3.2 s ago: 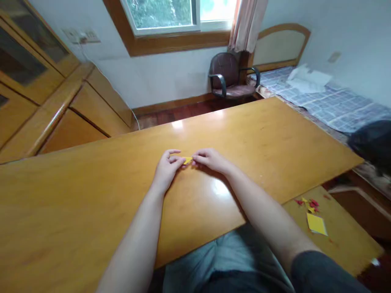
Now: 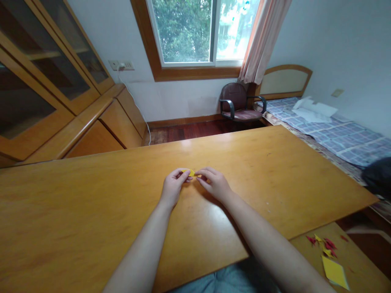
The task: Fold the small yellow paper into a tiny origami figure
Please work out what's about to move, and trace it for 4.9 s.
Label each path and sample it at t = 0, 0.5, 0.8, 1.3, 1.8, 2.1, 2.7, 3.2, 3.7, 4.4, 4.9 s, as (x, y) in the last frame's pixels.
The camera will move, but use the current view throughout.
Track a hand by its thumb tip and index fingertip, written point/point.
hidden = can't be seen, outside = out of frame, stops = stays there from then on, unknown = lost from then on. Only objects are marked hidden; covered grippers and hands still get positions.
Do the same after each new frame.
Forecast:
left hand: (190, 172)/(190, 172) (189, 171)/(191, 175) (191, 172)/(191, 170) (193, 174)/(191, 179) (196, 177)/(194, 180) (193, 174)/(195, 177) (193, 177)/(194, 172) (194, 178)/(196, 178) (193, 177)/(194, 178) (194, 177)/(194, 178) (190, 176)/(191, 178)
right hand: (199, 179)/(194, 177) (198, 177)/(197, 175) (199, 176)/(198, 173) (198, 178)/(196, 171) (198, 178)/(198, 170) (199, 175)/(200, 175) (200, 175)/(199, 176) (200, 178)/(197, 179) (204, 176)/(202, 178) (201, 177)/(199, 179) (203, 176)/(203, 179)

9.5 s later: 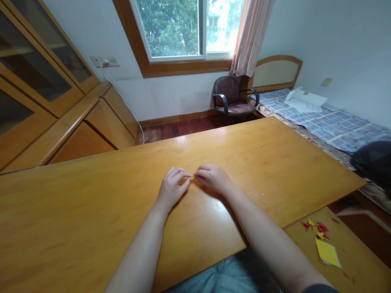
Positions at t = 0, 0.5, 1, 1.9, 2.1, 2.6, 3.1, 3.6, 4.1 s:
small folded yellow paper: (192, 177) (194, 170) (191, 174) (190, 174) (191, 174) (190, 175) stops
left hand: (190, 178)/(191, 178) (182, 171)/(182, 173) (188, 174)/(187, 168) (189, 173)/(187, 171) (189, 174)/(188, 171) (192, 177)/(193, 173) (189, 172)/(189, 174) (185, 170)/(185, 170) (187, 172)/(186, 168)
right hand: (195, 177)/(195, 178) (200, 170)/(199, 171) (199, 173)/(193, 173) (196, 175)/(194, 177) stops

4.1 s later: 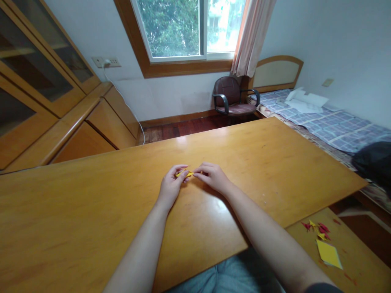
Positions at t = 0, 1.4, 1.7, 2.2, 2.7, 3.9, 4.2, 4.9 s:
left hand: (188, 172)/(186, 168) (190, 173)/(188, 167) (191, 174)/(189, 167) (188, 174)/(180, 177) (189, 175)/(189, 177) stops

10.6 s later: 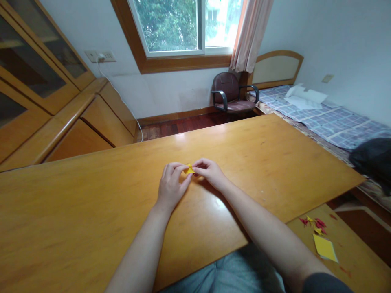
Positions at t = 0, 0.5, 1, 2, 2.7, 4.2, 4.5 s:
left hand: (189, 175)/(189, 169) (187, 173)/(186, 173) (185, 172)/(185, 173) (185, 171)/(178, 158) (188, 171)/(185, 165) stops

